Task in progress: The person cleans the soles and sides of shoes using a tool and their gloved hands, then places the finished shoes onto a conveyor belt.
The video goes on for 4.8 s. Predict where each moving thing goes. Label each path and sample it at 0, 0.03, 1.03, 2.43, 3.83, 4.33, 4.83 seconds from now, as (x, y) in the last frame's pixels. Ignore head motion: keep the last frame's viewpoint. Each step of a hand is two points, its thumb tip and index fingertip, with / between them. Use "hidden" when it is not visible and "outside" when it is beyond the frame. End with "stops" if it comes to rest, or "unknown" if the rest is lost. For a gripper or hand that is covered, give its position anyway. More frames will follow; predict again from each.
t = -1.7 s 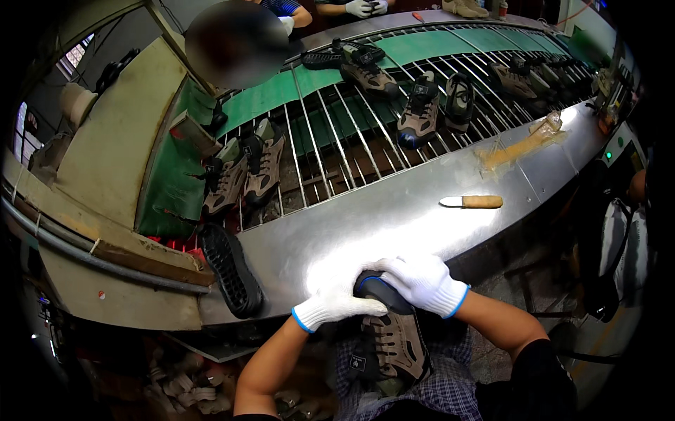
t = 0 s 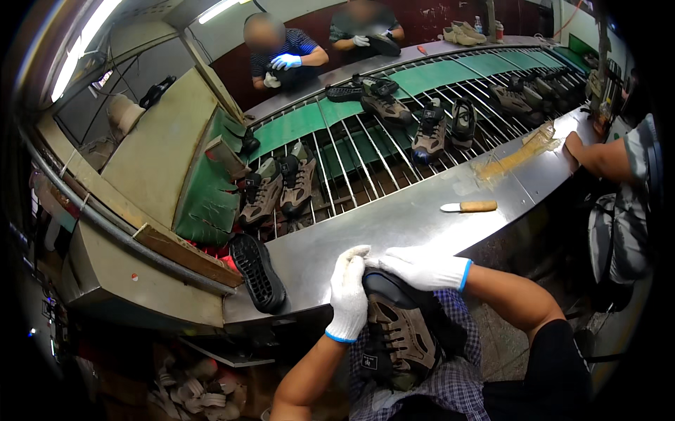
brown hiking shoe with black sole: (401, 328) (401, 330) (410, 321) (411, 322) (441, 309) (443, 310) (449, 319)
left hand: (354, 257)/(367, 248) (354, 257)/(366, 248) (380, 259)/(372, 245) (395, 287)/(401, 289) (449, 343)/(427, 322) (449, 345)/(421, 323) (441, 353)/(414, 320)
right hand: (384, 265)/(380, 262) (382, 265)/(378, 264) (384, 283)/(391, 268) (474, 342)/(462, 343) (453, 355)/(458, 299) (450, 348)/(462, 300) (461, 359)/(467, 314)

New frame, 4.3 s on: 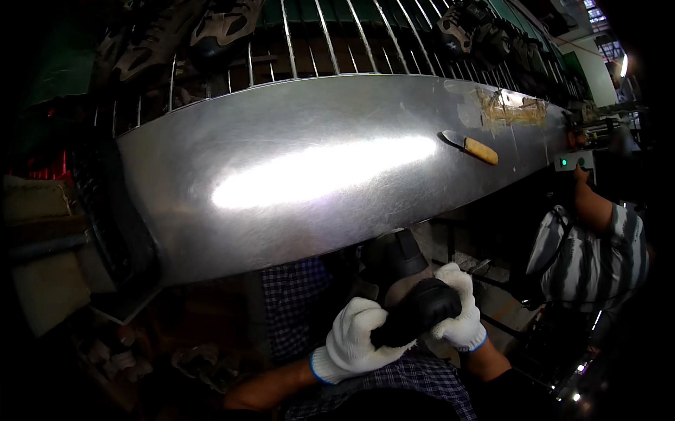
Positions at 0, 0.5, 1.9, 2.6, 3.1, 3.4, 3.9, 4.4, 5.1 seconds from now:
brown hiking shoe with black sole: (411, 289) (408, 293) (399, 363) (469, 193) (432, 198) (403, 222) (320, 234) (295, 239) (290, 239)
left hand: (416, 338)/(388, 316) (402, 342)/(367, 299) outside/(349, 393) (468, 235)/(516, 187) (460, 259)/(475, 227) (432, 283)/(462, 268) (381, 307)/(399, 293) (349, 317)/(366, 300) (351, 313)/(367, 295)
right hand: (423, 348)/(436, 279) (420, 345)/(426, 285) (448, 311)/(465, 223) (509, 126)/(488, 91) (503, 163)/(504, 121) (471, 210)/(469, 175) (391, 241)/(402, 214) (328, 204)/(314, 183) (332, 234)/(321, 186)

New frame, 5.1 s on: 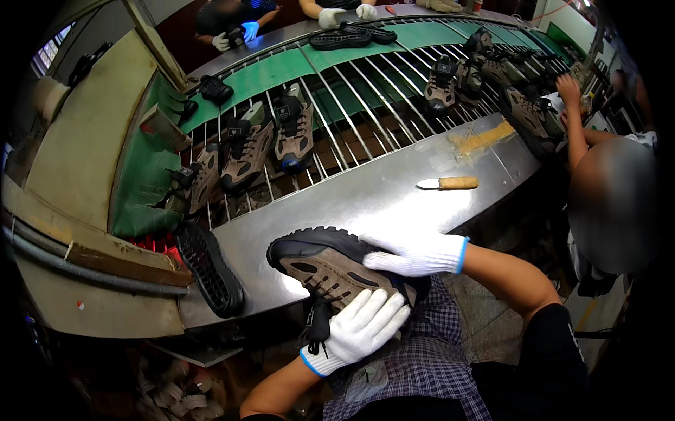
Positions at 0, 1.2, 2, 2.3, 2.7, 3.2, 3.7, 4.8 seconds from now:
brown hiking shoe with black sole: (343, 272) (243, 224) (346, 257) (341, 248) (336, 245) (340, 241) (338, 242) (314, 208)
wooden-handled knife: (448, 183) (448, 183) (410, 225) (380, 213) (355, 257) (370, 176) (359, 186) (448, 183)
left hand: (393, 324)/(402, 306) (266, 254)/(229, 230) (354, 267)/(316, 226) (362, 253)/(339, 193) (357, 250)/(342, 197) (380, 237)/(359, 183) (375, 239)/(356, 200) (300, 214)/(251, 182)
right hand: (369, 263)/(362, 238) (436, 188)/(432, 162) (424, 241)/(422, 218) (385, 227)/(401, 217) (368, 269)/(385, 247) (376, 194)/(390, 173) (362, 209)/(377, 190) (333, 156)/(316, 139)

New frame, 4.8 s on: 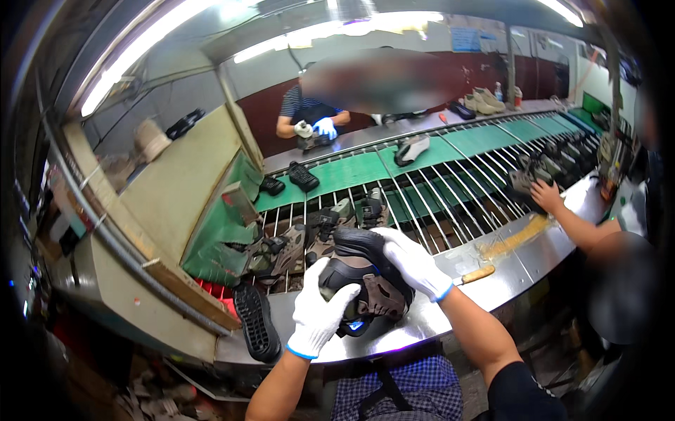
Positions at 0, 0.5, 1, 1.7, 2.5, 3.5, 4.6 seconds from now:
brown hiking shoe with black sole: (367, 282) (380, 260) (396, 261) (476, 305) (310, 309) (287, 205) hidden
brown hiking shoe upper with blue toe: (373, 213) (373, 213) (373, 213) (373, 213) (373, 213) (428, 220) (445, 371)
black rubber sole: (256, 321) (256, 321) (256, 321) (256, 321) (256, 321) hidden (291, 306)
left hand: (356, 289)/(327, 260) (364, 254)/(334, 237) (382, 254)/(356, 231) (445, 371)/(462, 352) (355, 369)/(376, 337) (248, 291)/(220, 234) (321, 347)/(304, 338)
right hand: (387, 253)/(377, 239) (387, 239)/(384, 227) (396, 225)/(399, 209) (479, 334)/(495, 298) (471, 291)/(441, 293) (429, 199)/(423, 203) (473, 354)/(424, 374)

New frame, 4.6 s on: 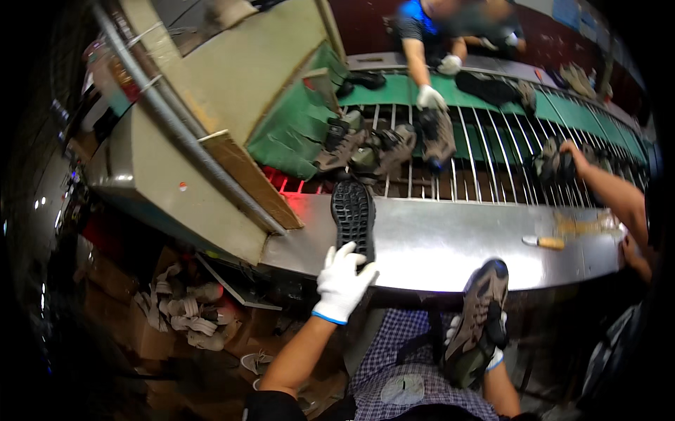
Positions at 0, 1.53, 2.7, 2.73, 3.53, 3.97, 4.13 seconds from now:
brown hiking shoe upper with blue toe: (478, 321) (456, 351) (452, 350) (453, 350) (427, 368) (441, 357) (454, 354)
black rubber sole: (353, 221) (449, 295) (446, 306) (446, 306) (436, 307) (441, 306) (441, 312)
left hand: (375, 269)/(359, 257) (481, 272)/(474, 284) (479, 291)/(476, 294) (478, 291)/(476, 294) (425, 303)/(429, 296) (414, 318)/(447, 295) (439, 297)/(469, 285)
right hand: (503, 312)/(458, 319) (476, 346)/(451, 340) (474, 340)/(447, 337) (474, 340)/(448, 337) (447, 361)/(428, 346) (465, 351)/(434, 339) (471, 350)/(436, 345)

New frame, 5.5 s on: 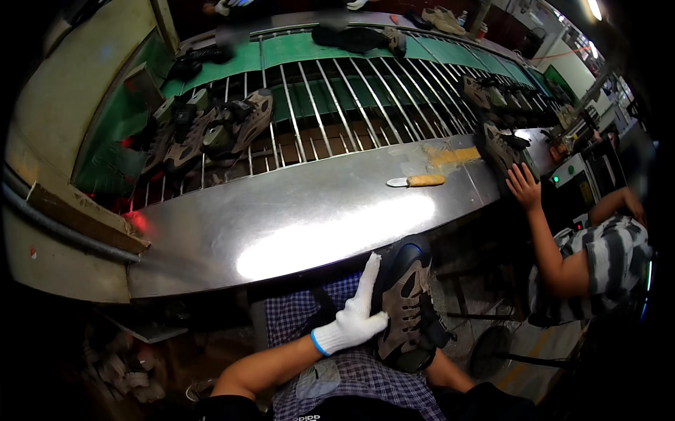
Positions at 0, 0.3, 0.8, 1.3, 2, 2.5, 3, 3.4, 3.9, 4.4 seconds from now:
brown hiking shoe upper with blue toe: (406, 307) (401, 301) (322, 317) (322, 326) (324, 332) (319, 330) (313, 324) (315, 339) (334, 310) (307, 307)
black rubber sole: (384, 282) (362, 266) (362, 279) (352, 304) (351, 304) (371, 337) (344, 305) (294, 283) (359, 306) (374, 312)
left hand: (388, 314)/(369, 257) (383, 309)/(350, 219) (301, 281)/(300, 223) (300, 298)/(305, 253) (317, 261)/(316, 261) (318, 247)/(308, 266) (262, 235)/(286, 244) (226, 244)/(263, 226) (332, 333)/(324, 272) (301, 321)/(291, 273)
right hand: (401, 303)/(375, 314) (394, 291)/(372, 305) (353, 341)/(354, 302) (322, 271)/(316, 248) (349, 306)/(340, 267) (339, 301)/(327, 262) (319, 328)/(315, 275) (290, 336)/(278, 234) (381, 280)/(338, 279) (407, 309)/(403, 315)

